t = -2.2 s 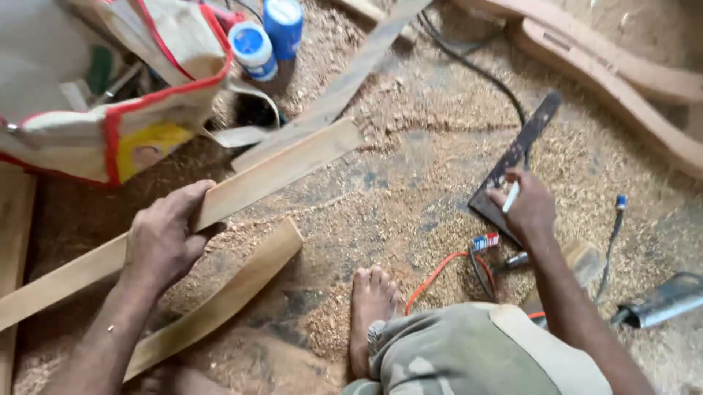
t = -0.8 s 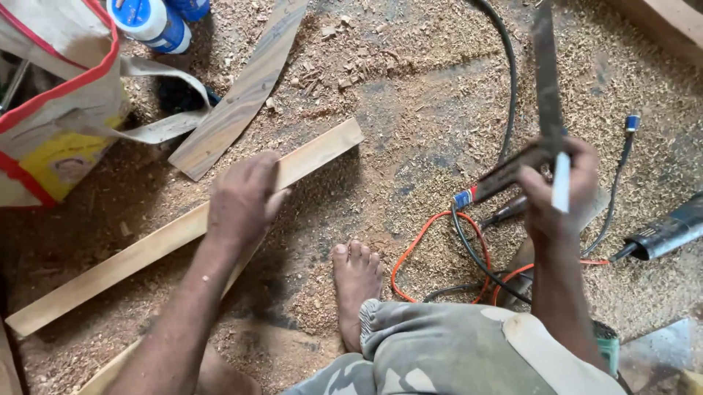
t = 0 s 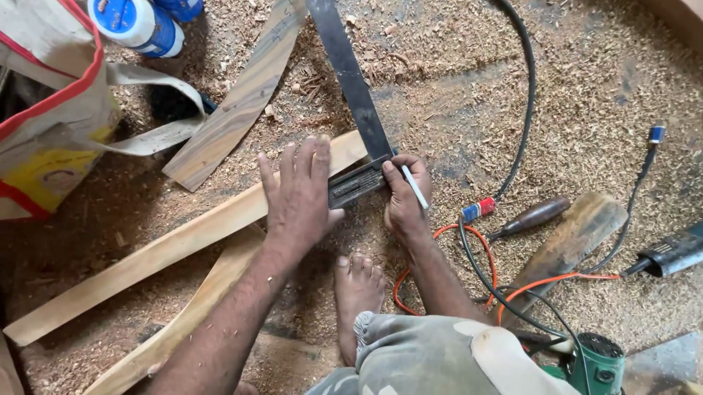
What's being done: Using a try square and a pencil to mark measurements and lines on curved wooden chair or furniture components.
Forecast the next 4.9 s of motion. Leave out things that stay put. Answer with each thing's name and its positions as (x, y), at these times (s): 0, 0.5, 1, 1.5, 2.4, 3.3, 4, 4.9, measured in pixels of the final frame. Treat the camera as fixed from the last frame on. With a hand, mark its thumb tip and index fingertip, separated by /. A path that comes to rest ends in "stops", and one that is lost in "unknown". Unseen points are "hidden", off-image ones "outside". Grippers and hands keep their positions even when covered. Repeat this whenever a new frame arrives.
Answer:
white pen with blue tip: (414, 187) (416, 176) (420, 176) (417, 174) (416, 173) (445, 173) (382, 165) (404, 157)
pale curved wooden chair leg: (198, 234) (211, 222) (221, 207) (216, 209) (215, 209) (205, 216) (181, 228) (178, 231)
right hand: (388, 164)/(396, 158) (389, 157)/(394, 149) (388, 159)/(395, 151) (384, 159)/(390, 151) (384, 158)/(390, 151) (414, 154)/(412, 145) (361, 153)/(365, 146) (382, 145)/(382, 140)

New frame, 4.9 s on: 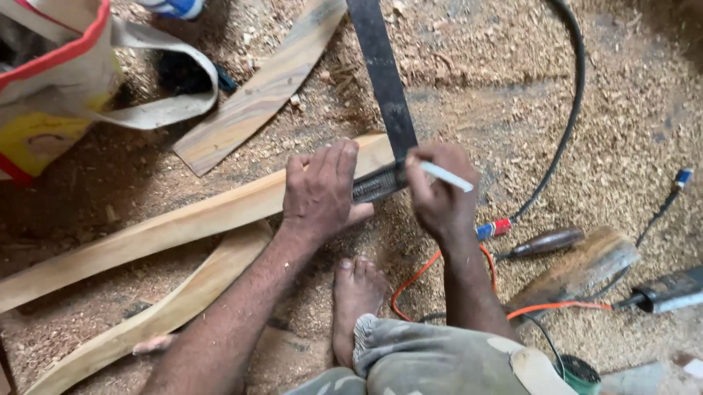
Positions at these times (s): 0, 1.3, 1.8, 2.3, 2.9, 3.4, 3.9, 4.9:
black metal try square: (393, 110) (484, 182) (425, 148) (404, 126) (405, 120) (404, 121) stops
white pen with blue tip: (442, 174) (501, 270) (447, 229) (440, 208) (438, 180) (438, 177) (435, 176) (399, 209)
pale curved wooden chair leg: (187, 222) (177, 255) (190, 236) (200, 222) (216, 207) (219, 205) (216, 207) (207, 209)
left hand: (374, 215)/(347, 146) (343, 210)/(349, 169) (349, 202)/(340, 164) (378, 223)/(355, 151) (375, 220)/(352, 148) (373, 219)/(352, 146) (372, 220)/(351, 147) (374, 215)/(354, 149)
right hand: (420, 158)/(420, 152) (488, 249)/(491, 236) (433, 209)/(439, 198) (422, 187)/(428, 174) (411, 167)/(424, 149) (411, 165)/(426, 147) (408, 163)/(422, 147) (381, 180)/(385, 176)

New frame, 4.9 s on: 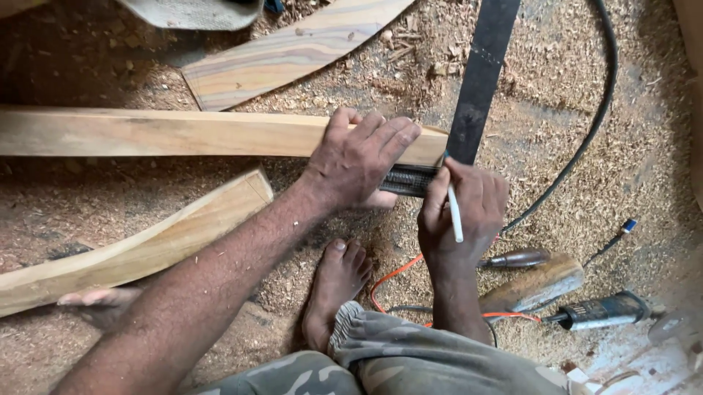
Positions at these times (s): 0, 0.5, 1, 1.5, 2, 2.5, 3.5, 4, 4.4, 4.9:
black metal try square: (470, 115) (476, 102) (497, 142) (601, 264) (407, 167) (400, 158) (411, 133) (411, 120) stops
white pen with blue tip: (454, 208) (453, 156) (506, 229) (577, 323) (395, 242) (392, 227) (399, 216) stops
pale curved wooden chair leg: (198, 134) (187, 135) (195, 137) (189, 150) (211, 169) (203, 150) (211, 150) (236, 127) (236, 119) (223, 130)
left hand: (394, 200)/(411, 125) (398, 195)/(409, 123) (399, 204)/(416, 126) (360, 181)/(383, 139) (410, 164)/(408, 103) (399, 163)/(405, 109) (409, 166)/(422, 111) stops
right hand: (444, 172)/(449, 168) (441, 143)/(445, 144) (487, 193)/(482, 190) (563, 286)/(579, 275) (381, 223)/(406, 217) (372, 213)/(399, 206) (391, 196)/(404, 186) (386, 201)/(402, 190) stops

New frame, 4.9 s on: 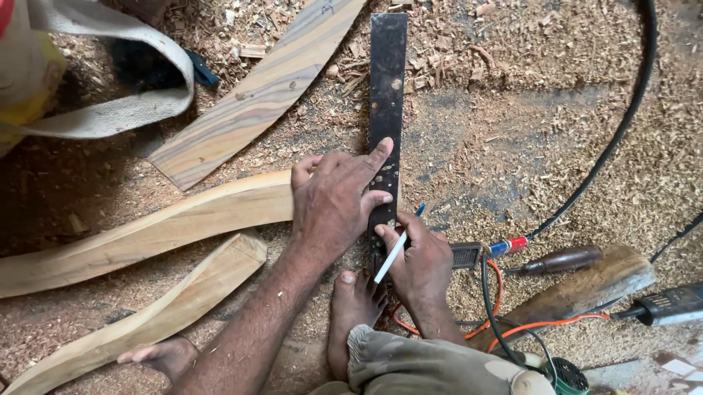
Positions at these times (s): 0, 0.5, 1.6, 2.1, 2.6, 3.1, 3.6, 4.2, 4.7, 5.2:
black metal try square: (384, 137) (379, 149) (378, 157) (380, 154) (381, 154) (384, 149) (391, 149) (393, 136) stops
white pen with blue tip: (395, 249) (443, 263) (405, 245) (427, 248) (444, 248) (444, 262) (469, 222) (438, 226) (443, 228) (465, 188)
pale curved wooden chair leg: (170, 227) (175, 244) (185, 240) (182, 239) (187, 238) (181, 243) (175, 238) (185, 220) (189, 228) (186, 240)
left hand: (389, 201)/(388, 140) (391, 200)/(396, 145) (390, 192)/(388, 139) (390, 192)/(389, 138) (393, 194)/(394, 139) (395, 192)/(396, 138) (398, 190)/(399, 131) (396, 195)/(397, 134) (397, 196)/(395, 135) (396, 200)/(398, 142)
right hand: (377, 231)/(396, 218) (438, 235)/(448, 210) (393, 228)/(399, 212) (418, 231)/(427, 208) (430, 235)/(428, 231) (426, 245)/(431, 235) (444, 199)/(447, 192) (421, 204)/(424, 186) (422, 203)/(422, 186) (430, 185)/(424, 177)

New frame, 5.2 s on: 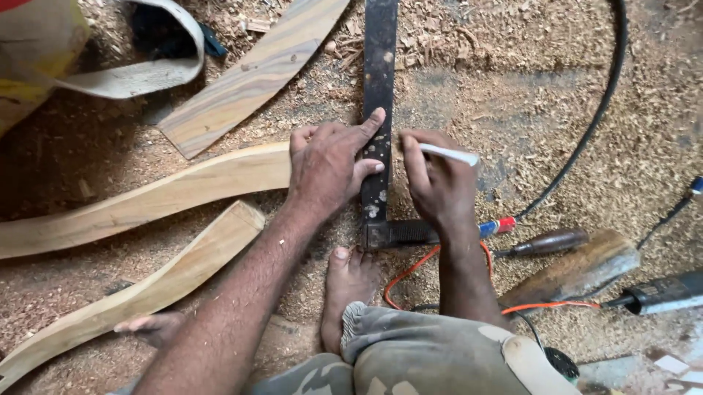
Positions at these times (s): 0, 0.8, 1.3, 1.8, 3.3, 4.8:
black metal try square: (378, 126) (379, 142) (457, 129) (467, 145) stops
white pen with blue tip: (442, 151) (408, 229) (415, 211) (263, 199) outside (409, 185)
pale curved wooden chair leg: (176, 192) (169, 213) (121, 246) (135, 263) (103, 253) (126, 356)
reddish curved wooden chair leg: hidden hidden outside hidden outside (295, 206)
left hand: (379, 171)/(380, 111) (383, 174)/(381, 119) (235, 273)/(233, 271) (115, 383)/(127, 360) (87, 261)/(67, 224) (157, 226)/(121, 215)
right hand: (409, 149)/(404, 144) (388, 214)/(404, 193) (381, 203)/(408, 178) (272, 217)/(235, 183) outside (424, 182)/(400, 163)

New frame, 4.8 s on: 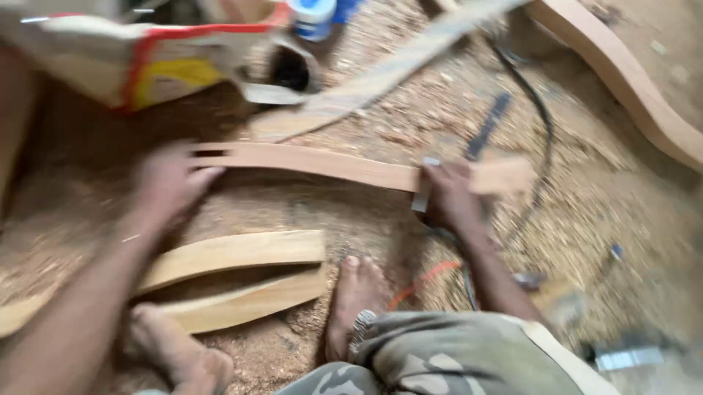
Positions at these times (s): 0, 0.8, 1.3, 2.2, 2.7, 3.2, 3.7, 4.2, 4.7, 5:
white pen with blue tip: (424, 184) hidden hidden (333, 189) (369, 175) stops
reddish curved wooden chair leg: (351, 168) (294, 178) (312, 164) (317, 188) (342, 178) (351, 182) stops
thin curved wooden template: (412, 57) (411, 61) (667, 187) (334, 167) (352, 166) (359, 172) stops
left hand: (216, 175)/(188, 159) (210, 189)/(174, 161) (352, 177)/(318, 130) (229, 221)/(203, 195) (223, 209)/(205, 183) (226, 209)/(208, 187) (225, 210)/(207, 187) (225, 208)/(210, 185) (214, 188)/(219, 198) (216, 189)/(219, 195)
right hand: (435, 183)/(421, 165) (428, 44)/(445, 42) (565, 65)/(591, 50) (333, 198)/(320, 183) (361, 184)/(358, 173) (360, 184)/(362, 176) stops

